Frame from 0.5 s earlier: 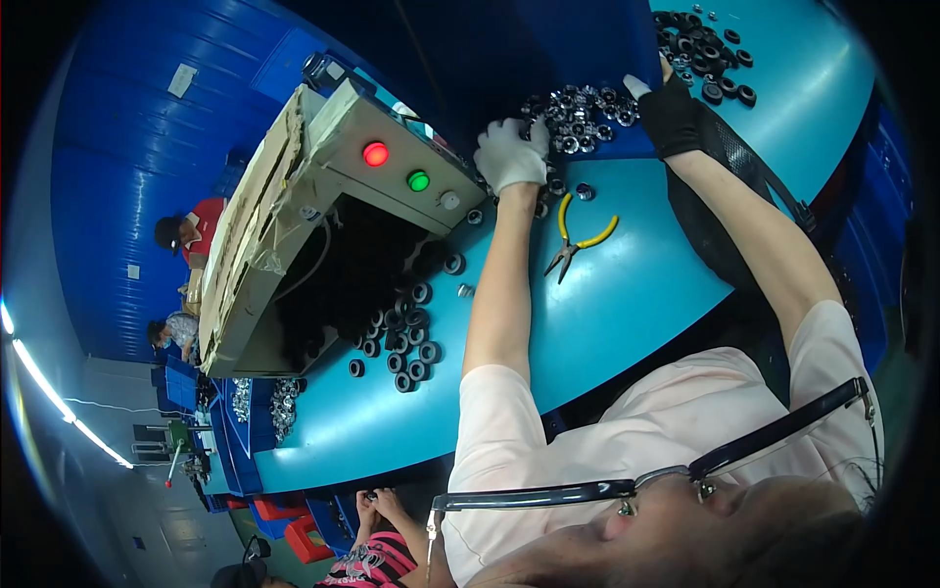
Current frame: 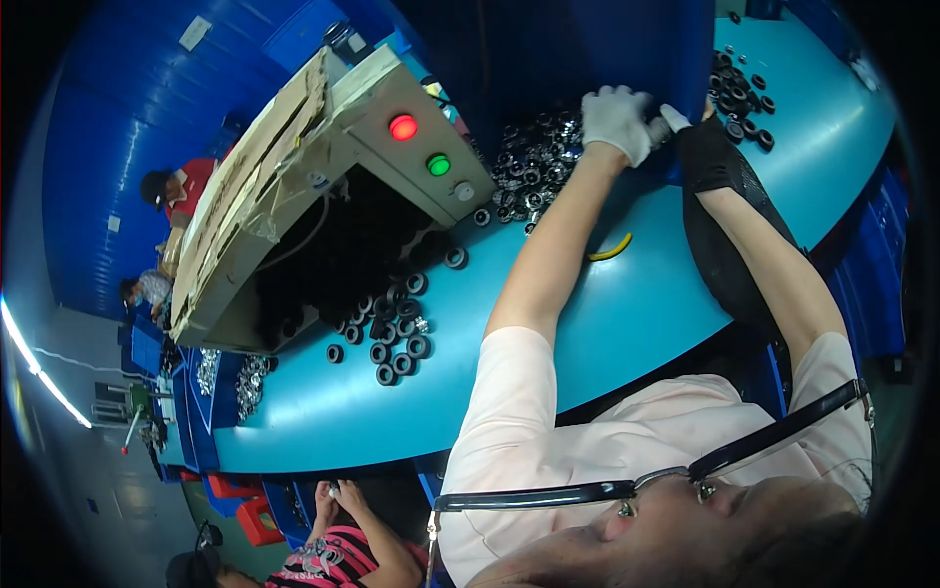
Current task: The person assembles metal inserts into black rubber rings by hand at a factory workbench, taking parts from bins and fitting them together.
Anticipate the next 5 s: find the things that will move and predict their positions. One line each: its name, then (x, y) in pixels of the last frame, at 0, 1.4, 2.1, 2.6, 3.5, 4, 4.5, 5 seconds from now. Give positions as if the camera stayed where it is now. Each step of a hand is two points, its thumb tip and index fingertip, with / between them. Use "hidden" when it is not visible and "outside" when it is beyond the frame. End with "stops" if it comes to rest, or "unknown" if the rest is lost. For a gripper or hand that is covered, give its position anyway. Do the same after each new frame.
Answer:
blue plastic bin: (566, 71) (569, 62) (578, 76) (577, 77) (563, 68) (540, 58) (553, 56) (555, 68)
bunch of shiny metal inserts: (540, 165) (562, 187) (556, 202) (555, 206) (536, 212) (527, 209) (532, 209) (520, 222)
left hand: (659, 124)/(641, 105) (567, 131)/(545, 126) (595, 136)/(576, 125) (571, 134)/(543, 123) (605, 141)/(585, 118) (654, 140)/(650, 114) (649, 168)/(646, 156) (609, 198)/(600, 189)
right hand: (663, 106)/(677, 86) (660, 104)/(675, 82) (665, 106)/(677, 89) (665, 108)/(678, 89) (660, 110)/(675, 82) (658, 112)/(673, 85) (659, 107)/(677, 79) (653, 89)/(674, 72)

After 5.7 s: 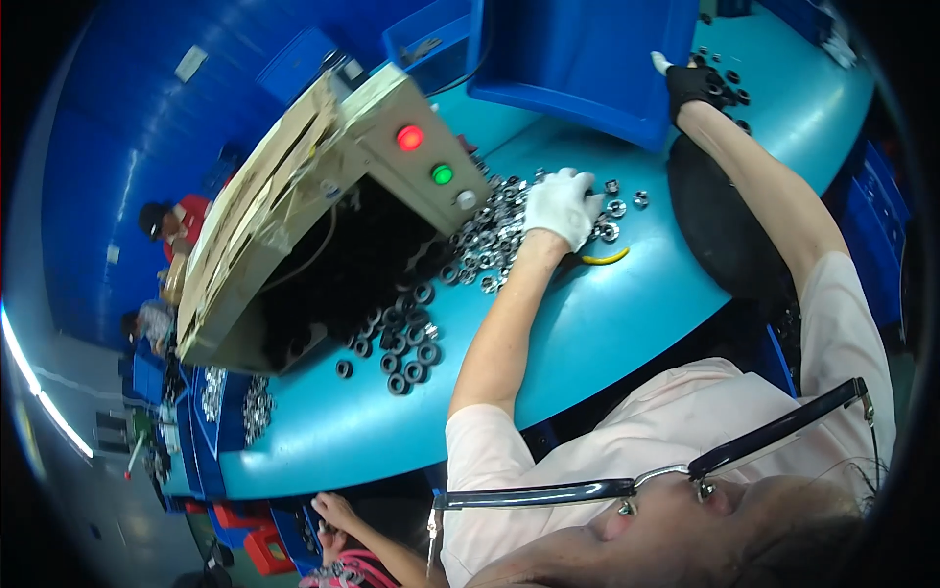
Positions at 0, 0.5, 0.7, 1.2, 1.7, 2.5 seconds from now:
blue plastic bin: (580, 56) (682, 5) (754, 32) (805, 107) (816, 116) (805, 106)
left hand: (599, 198)/(590, 186) (587, 201)/(578, 179) (588, 201)/(578, 180) (584, 203)/(575, 184) (582, 200)/(575, 179) (472, 279)/(467, 264)
right hand: (653, 52)/(667, 54) (738, 33)/(743, 48) (798, 63)/(802, 75) (840, 134)/(840, 150) (851, 130)/(854, 126) (592, 113)/(586, 85)

